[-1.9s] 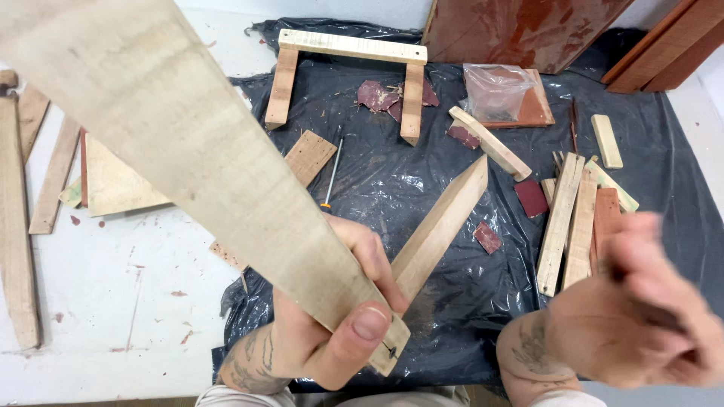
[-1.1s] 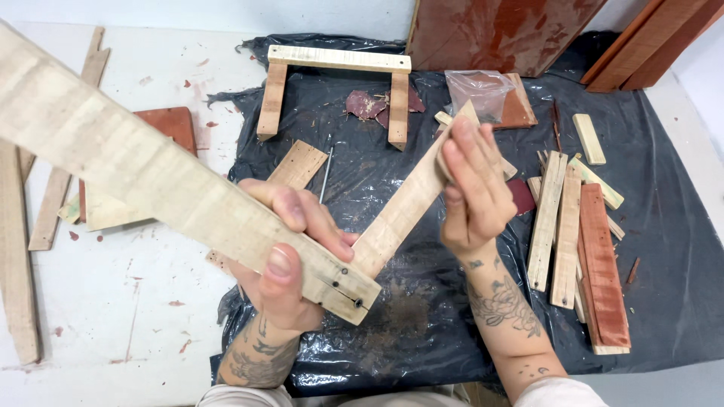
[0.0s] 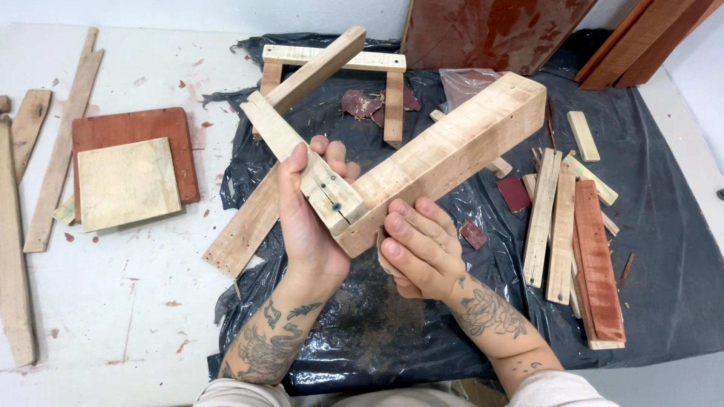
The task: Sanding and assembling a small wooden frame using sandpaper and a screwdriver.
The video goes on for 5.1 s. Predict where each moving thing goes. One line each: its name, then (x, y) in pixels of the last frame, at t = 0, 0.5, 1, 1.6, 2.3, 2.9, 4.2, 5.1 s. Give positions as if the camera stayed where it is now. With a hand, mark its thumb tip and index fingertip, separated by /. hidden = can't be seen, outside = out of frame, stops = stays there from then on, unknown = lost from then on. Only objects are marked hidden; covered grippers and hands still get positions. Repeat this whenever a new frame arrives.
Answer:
U-shaped pale wooden frame: (322, 187) (323, 189) (314, 185) (306, 173) (441, 104) (531, 145) (441, 92) (274, 97)
folded maroon sandpaper with tan backing: (385, 258) (529, 137) (434, 191) (398, 210) hidden hidden hidden (434, 167)
left hand: (298, 143)/(315, 147) (306, 150)/(319, 152) (299, 149)/(311, 150) (288, 136)/(300, 137) (399, 178)/(392, 154) (425, 206)/(413, 180) (402, 176)/(383, 168) (292, 119)/(311, 126)
right hand: (397, 283)/(378, 247) (516, 178)/(535, 117) (431, 210)/(437, 168) (413, 241)/(395, 196) (390, 180)/(369, 184) (387, 194)/(374, 182) (384, 196)/(368, 200) (419, 196)/(418, 172)

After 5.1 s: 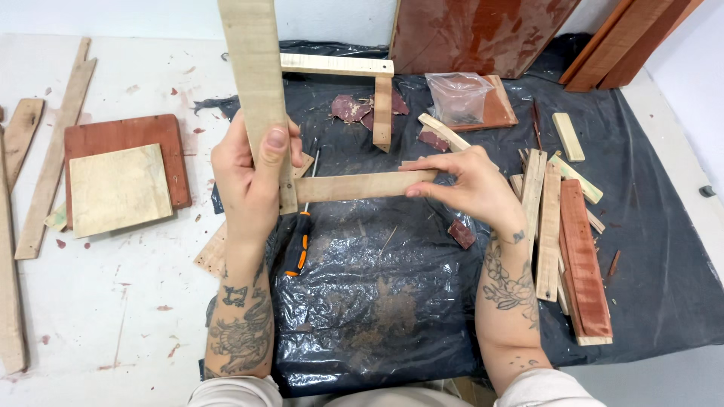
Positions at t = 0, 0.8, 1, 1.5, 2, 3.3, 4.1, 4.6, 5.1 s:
U-shaped pale wooden frame: (262, 102) (448, 116) (518, 144) (469, 171) (385, 170) (377, 194) (392, 210) (357, 187) (348, 178)
folded maroon sandpaper with tan backing: (421, 168) (459, 206) (458, 220) (393, 254) hidden (472, 141) (452, 212) (632, 169) (611, 178)
left hand: (279, 122)/(298, 130) (414, 189)/(405, 192) (455, 221)/(444, 207) (361, 219)/(408, 138) (392, 214)/(385, 196) (403, 208)/(381, 168) (406, 227)/(399, 184) (369, 218)/(325, 179) (290, 193)/(340, 165)
right hand: (407, 196)/(406, 173) (454, 214)/(438, 207) (484, 226)/(463, 215) (391, 258)/(398, 267) (366, 285)/(350, 266) (435, 199)/(440, 144) (438, 276)/(424, 214) (598, 198)/(655, 137) (574, 204)/(619, 149)

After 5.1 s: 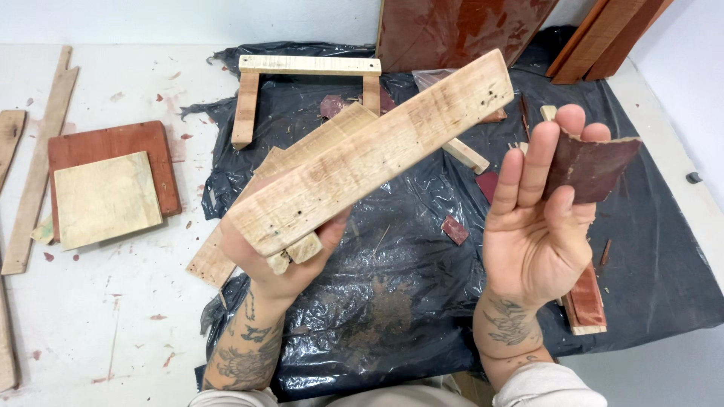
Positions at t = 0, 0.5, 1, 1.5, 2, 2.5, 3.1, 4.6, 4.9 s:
U-shaped pale wooden frame: (334, 175) (340, 180) (357, 207) (347, 201) (353, 211) (362, 214) (362, 213) (362, 214) (357, 211)
folded maroon sandpaper with tan backing: (590, 165) (611, 224) (563, 126) (534, 184) (557, 131) (547, 121) (558, 113) (517, 123) (524, 123)
left hand: (276, 193)/(326, 163) (289, 213)/(328, 180) (313, 218)/(346, 191) (347, 233)/(326, 197) (362, 240)/(339, 190) (366, 244)/(350, 193) (368, 244)/(351, 194) (371, 238)/(357, 192) (365, 234)/(347, 191)
right hand: (556, 193)/(597, 136) (579, 206)/(608, 193) (524, 181)/(547, 121) (496, 246)/(487, 197) (513, 180)/(536, 119) (504, 174)/(518, 114) (512, 163)/(519, 115) (484, 182)/(486, 124) (488, 175)/(496, 113)

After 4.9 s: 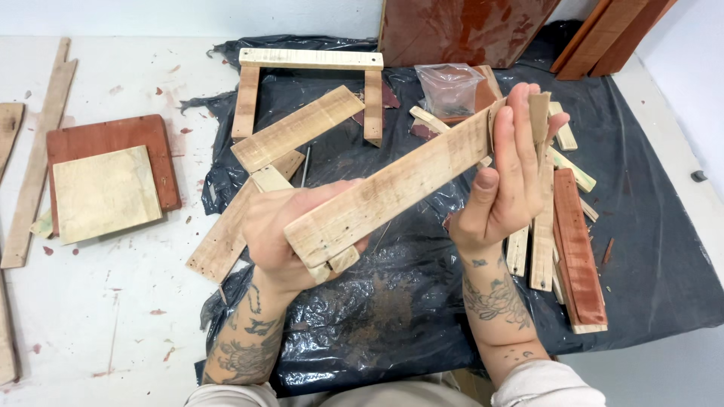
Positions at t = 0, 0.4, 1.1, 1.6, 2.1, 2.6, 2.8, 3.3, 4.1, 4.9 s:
U-shaped pale wooden frame: (362, 209) (363, 222) (371, 230) (360, 228) (370, 230) (362, 226) (370, 236) (355, 232) (417, 244) (372, 223)
folded maroon sandpaper with tan backing: (534, 120) (431, 206) (465, 180) (415, 222) (486, 152) (411, 231) (470, 175) (411, 228) (535, 103) (591, 188)
left hand: (370, 232)/(353, 188) (394, 226)/(384, 186) (383, 250)/(388, 194) (387, 242)/(385, 186) (382, 248)/(387, 192) (390, 239)/(393, 184) (383, 254)/(388, 197) (386, 249)/(390, 194) (447, 283)/(439, 199) (489, 376)/(518, 243)
right hand: (496, 173)/(505, 109) (394, 269)/(387, 212) (426, 245)/(420, 184) (378, 286)/(366, 236) (439, 222)/(439, 158) (373, 291)/(359, 245) (426, 241)/(421, 183) (380, 287)/(364, 238) (568, 113)/(542, 88) (559, 219)/(603, 210)

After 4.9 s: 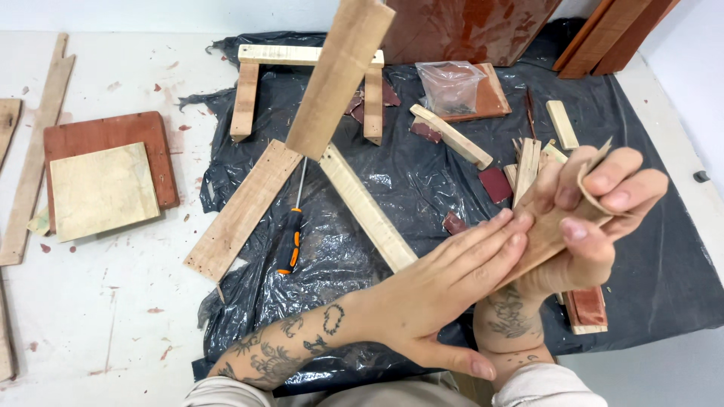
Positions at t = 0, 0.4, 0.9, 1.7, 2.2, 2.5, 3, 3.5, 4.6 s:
U-shaped pale wooden frame: (373, 220) (360, 214) (397, 173) (444, 165) (409, 144) (392, 143) (406, 125) (417, 118) (354, 90)
folded maroon sandpaper with tan backing: (596, 187) (580, 263) (542, 306) (467, 362) (407, 174) (361, 169) (358, 156) (365, 153) (341, 158)
left hand: (491, 376)/(521, 241) (498, 379)/(537, 280) (495, 308)/(521, 290) (450, 278)/(469, 259) (332, 235)/(334, 182) (270, 240)/(309, 172) (217, 233)/(261, 176) (134, 242)/(246, 215) (169, 202)/(204, 202)
right hand: (563, 217)/(608, 209) (579, 278)/(601, 279) (520, 320)/(554, 331) (415, 364)/(447, 378) (406, 245)/(395, 190) (330, 237)/(345, 179) (359, 207)/(344, 166) (373, 190)/(352, 164) (357, 185)/(342, 148)

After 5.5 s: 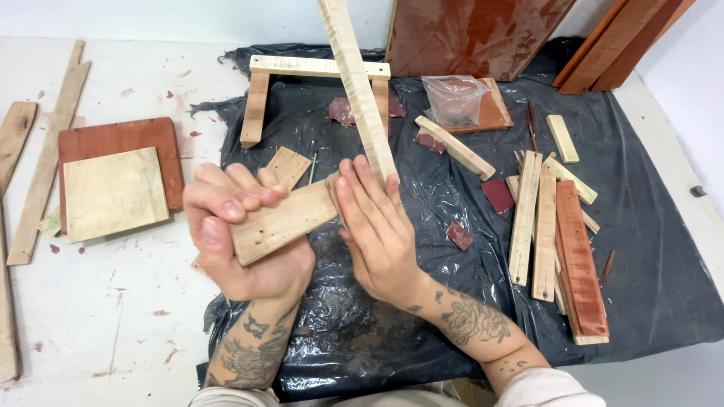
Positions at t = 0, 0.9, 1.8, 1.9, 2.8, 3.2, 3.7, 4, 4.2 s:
U-shaped pale wooden frame: (364, 113) (357, 104) (363, 109) (360, 103) (357, 102) (364, 101) (347, 88) (360, 97) (352, 98)
folded maroon sandpaper with tan backing: (335, 194) (370, 175) (331, 216) (348, 174) (321, 225) (322, 223) (344, 171) (335, 186) (335, 189)
left hand: (202, 217)/(232, 216) (176, 242)/(204, 231) (209, 234)/(232, 229) (208, 235)/(232, 230) (209, 233)/(228, 230) (212, 239)/(233, 234) (195, 243)/(219, 238) (235, 231)/(253, 228) (247, 240)/(263, 234)
right hand: (348, 223)/(341, 180) (385, 218)/(375, 168) (350, 245)/(339, 198) (358, 214)/(352, 173) (340, 261)/(335, 207) (341, 258)/(336, 203) (347, 217)/(350, 167) (346, 236)/(341, 179) (349, 243)/(339, 186)

